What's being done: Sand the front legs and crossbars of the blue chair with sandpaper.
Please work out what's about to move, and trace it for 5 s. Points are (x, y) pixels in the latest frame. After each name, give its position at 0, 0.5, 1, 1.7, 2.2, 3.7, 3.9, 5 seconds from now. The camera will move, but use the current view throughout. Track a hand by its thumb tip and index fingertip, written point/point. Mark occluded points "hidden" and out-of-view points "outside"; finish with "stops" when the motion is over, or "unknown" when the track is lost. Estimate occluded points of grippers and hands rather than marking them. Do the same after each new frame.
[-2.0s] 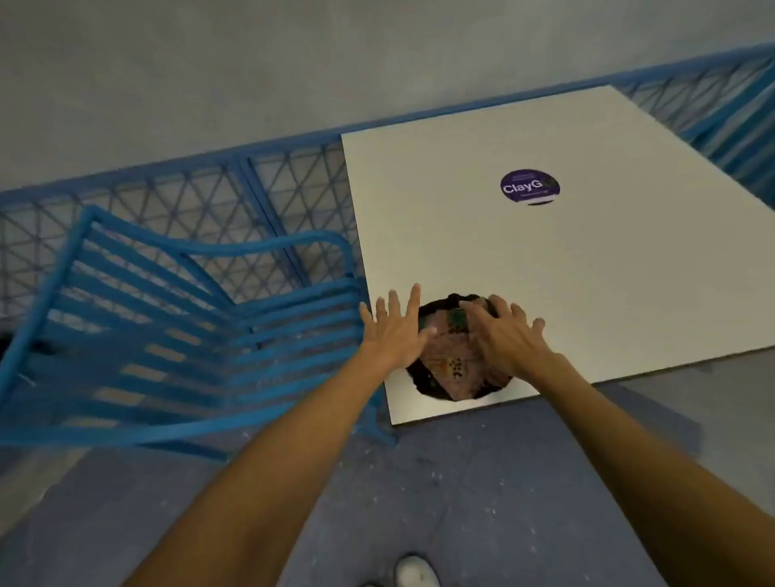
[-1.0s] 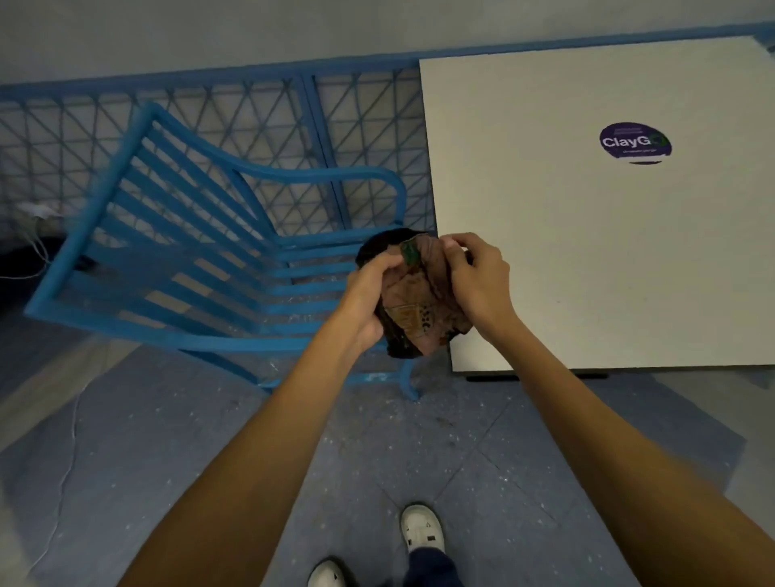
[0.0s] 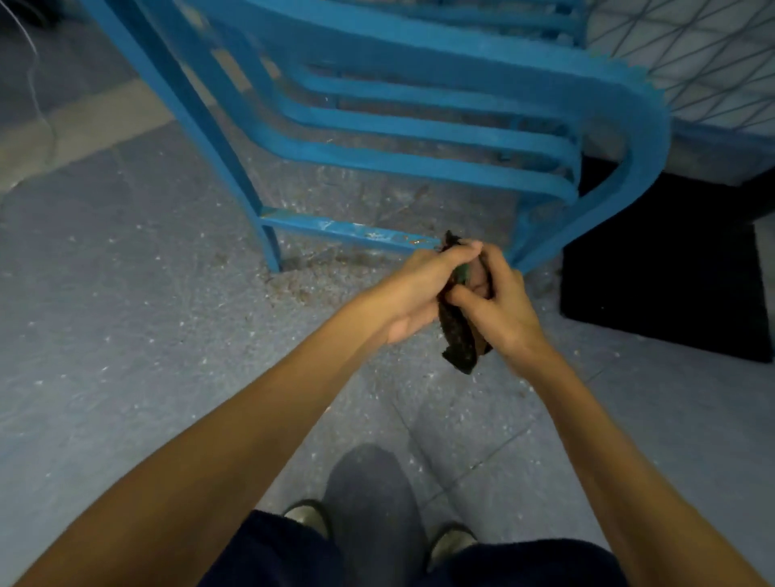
worn brown and black sandpaper sheet: (461, 305) (475, 285) (501, 293) (473, 273) (423, 275) (460, 299) (421, 284) (461, 295)
left hand: (475, 250)/(488, 265) (465, 253)/(463, 253) (422, 240)/(432, 216) (385, 250)/(376, 227) (381, 265)/(374, 241) (381, 262)/(376, 240) (382, 263)/(377, 240) (379, 263)/(377, 233)
right hand: (446, 290)/(455, 240) (471, 266)/(467, 228) (513, 268)/(507, 215) (463, 263)/(484, 239) (411, 271)/(431, 241) (446, 260)/(468, 261) (419, 228)/(434, 240) (467, 287)/(453, 243)

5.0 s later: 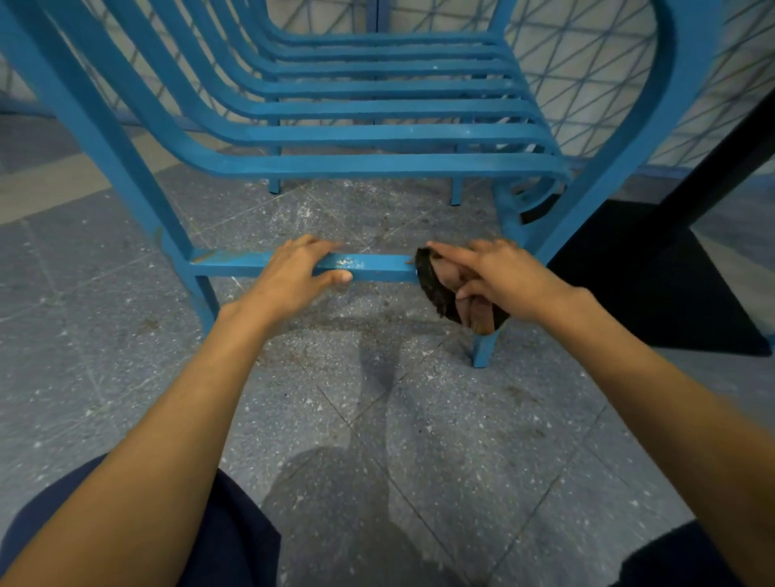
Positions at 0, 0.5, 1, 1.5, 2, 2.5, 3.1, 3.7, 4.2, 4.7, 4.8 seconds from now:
worn brown and black sandpaper sheet: (455, 290) (374, 273) (377, 288) (437, 288) (420, 283) (346, 280) (371, 283) (383, 260) (411, 262) (414, 279) (428, 267)
left hand: (348, 271)/(341, 240) (313, 269)/(310, 248) (309, 263)/(307, 246) (309, 266)/(306, 251) (309, 262)/(305, 244) (305, 267)/(303, 250) (329, 231)/(335, 196) (401, 262)/(378, 246) (420, 264)/(398, 250) (429, 236)/(413, 263) (428, 251)/(409, 258)
right hand: (458, 287)/(433, 237) (388, 291)/(367, 244) (371, 263)/(375, 247) (431, 270)/(435, 240) (428, 284)/(408, 247) (346, 274)/(340, 241) (376, 229)/(376, 200) (447, 265)/(449, 250) (448, 266)/(450, 261) stops

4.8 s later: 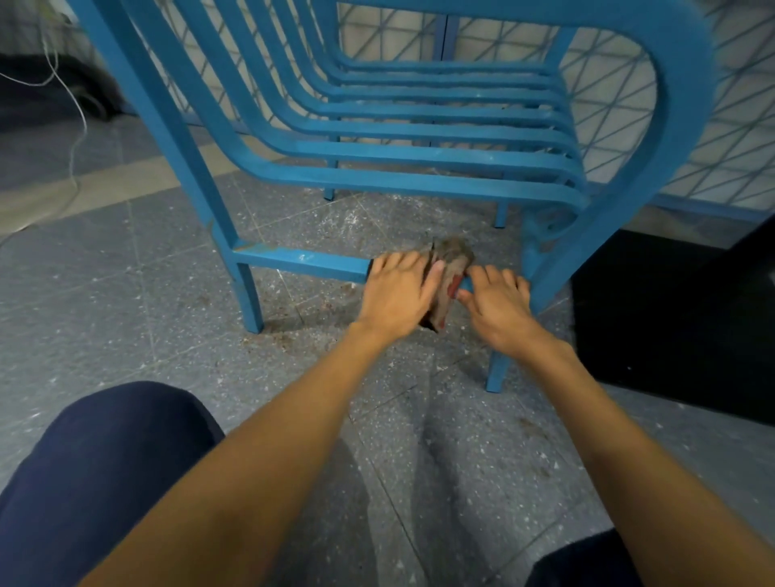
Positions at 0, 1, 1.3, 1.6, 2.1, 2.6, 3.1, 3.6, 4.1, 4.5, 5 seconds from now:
worn brown and black sandpaper sheet: (438, 282) (338, 265) (398, 273) (315, 267) (362, 278) (353, 270) (409, 280) (333, 269) (340, 270) (331, 271) (352, 275)
left hand: (438, 266)/(424, 271) (384, 277)/(382, 247) (430, 309)/(442, 263) (366, 254)/(348, 254) (383, 284)/(394, 249) (443, 307)/(444, 240) (449, 295)/(438, 262) (372, 278)/(364, 254) (353, 282)/(365, 245) (214, 245)/(212, 262) (207, 194)/(219, 203)
right hand: (459, 285)/(464, 279) (457, 283)/(461, 279) (462, 285)/(466, 278) (459, 282)/(462, 276) (460, 283)/(461, 272) (461, 282)/(462, 269) (471, 281)/(469, 272) (476, 278)/(462, 272) (381, 251)/(362, 222) (269, 254)/(296, 240) (313, 253)/(307, 241)

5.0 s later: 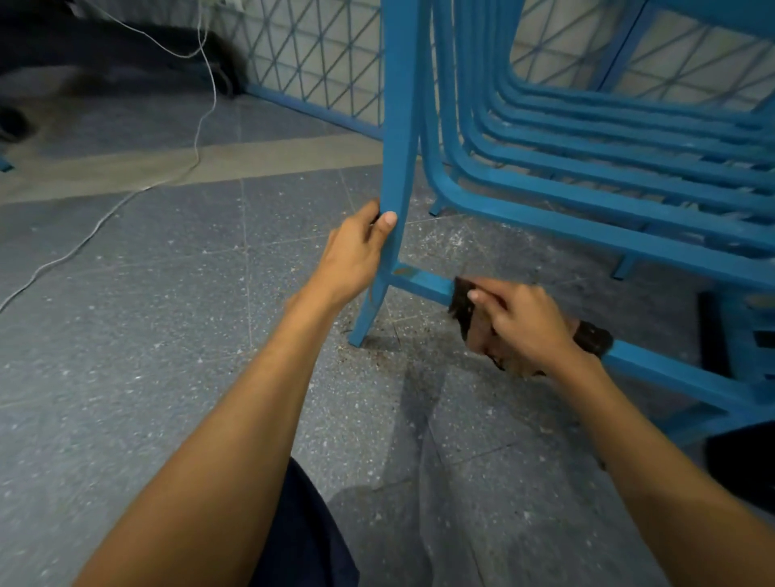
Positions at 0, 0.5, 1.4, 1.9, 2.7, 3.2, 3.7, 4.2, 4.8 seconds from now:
worn brown and black sandpaper sheet: (515, 327) (500, 318) (436, 307) (445, 315) (461, 300) (457, 314) (528, 340) (450, 304) (530, 335)
left hand: (393, 212)/(393, 221) (393, 213)/(398, 220) (394, 209)/(392, 225) (399, 217)/(398, 225) (399, 218)/(398, 228) (399, 220)/(400, 227) (399, 220)/(401, 223) (398, 221)/(394, 236) (410, 224)/(386, 178)
right hand: (475, 292)/(465, 275) (448, 311)/(439, 276) (415, 249)/(416, 260) (412, 291)/(421, 262) (397, 296)/(414, 257) (401, 299)/(393, 265) (479, 326)/(489, 299) (404, 291)/(419, 267) (462, 301)/(493, 290)

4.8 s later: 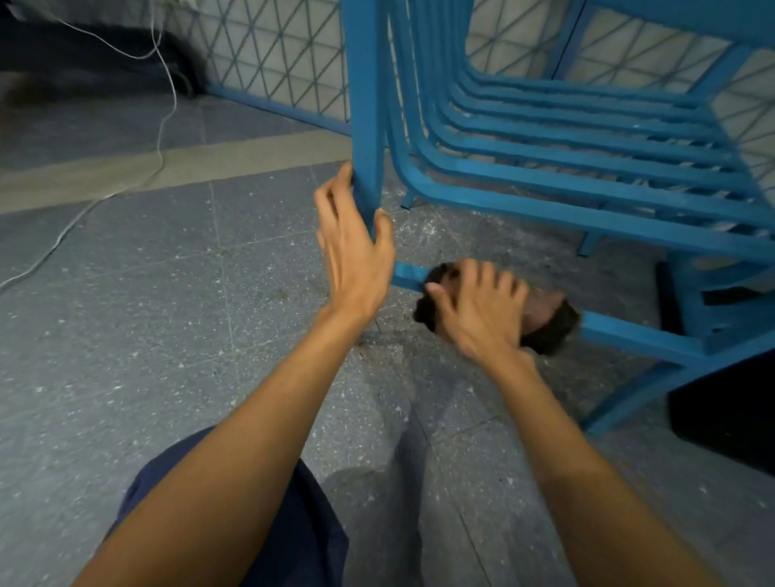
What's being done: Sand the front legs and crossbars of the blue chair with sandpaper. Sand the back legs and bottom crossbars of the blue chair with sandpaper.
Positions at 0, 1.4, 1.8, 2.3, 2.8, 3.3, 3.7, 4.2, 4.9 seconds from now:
worn brown and black sandpaper sheet: (499, 310) (729, 373) (715, 352) (737, 338) (609, 411) (617, 389) (620, 434) (605, 364) (634, 375)
left hand: (379, 211)/(352, 168) (596, 318)/(602, 290) (619, 329)/(629, 304) (631, 321)/(638, 296) (633, 320)/(644, 289) (632, 320)/(646, 289) (641, 410)/(630, 374) (624, 376)/(617, 344) (633, 385)/(629, 355)
right hand: (434, 283)/(463, 271) (742, 379)/(728, 344) (756, 328)/outside outside (618, 390)/(627, 356) (624, 376)/(649, 345) (626, 394)/(636, 391) (685, 378)/(682, 347) (685, 385)/(682, 351)

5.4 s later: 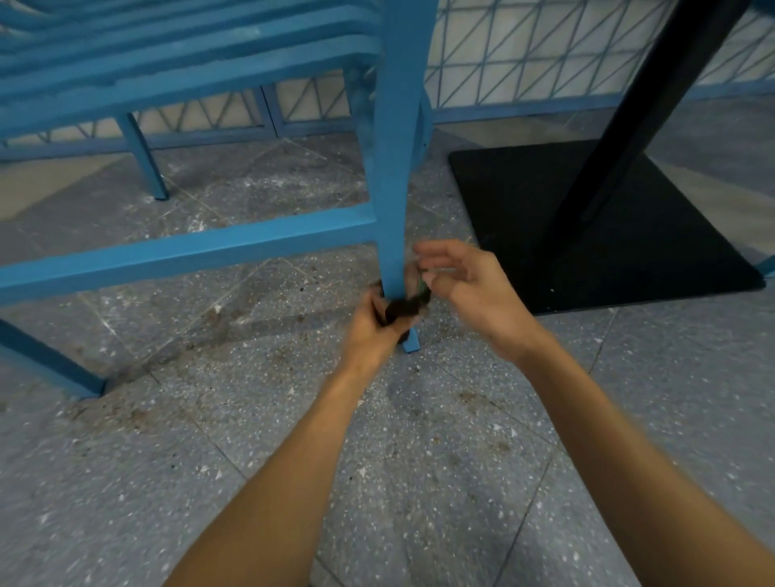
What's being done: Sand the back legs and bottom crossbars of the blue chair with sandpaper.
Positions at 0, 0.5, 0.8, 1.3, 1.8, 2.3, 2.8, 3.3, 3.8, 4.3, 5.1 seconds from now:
worn brown and black sandpaper sheet: (404, 298) (403, 276) (389, 326) (452, 285) (412, 332) (412, 351) (419, 335) (419, 331) (404, 346) (395, 316) (396, 326)
left hand: (419, 315)/(399, 290) (414, 298)/(397, 270) (405, 343)/(387, 304) (363, 306)/(356, 273) (389, 275)/(384, 249) (384, 275)/(384, 251) (386, 273)/(386, 248) (385, 275)/(384, 250) (386, 275)/(384, 251) (390, 262)/(390, 246) (403, 341)/(384, 313)
right hand: (431, 278)/(414, 245) (449, 267)/(432, 242) (414, 297)/(414, 282) (464, 296)/(457, 261) (418, 330)/(400, 301) (419, 339)/(405, 312) (408, 343)/(410, 331) (438, 324)/(428, 320) (411, 351)/(409, 339) (398, 326)/(413, 298) (389, 329)/(399, 318)

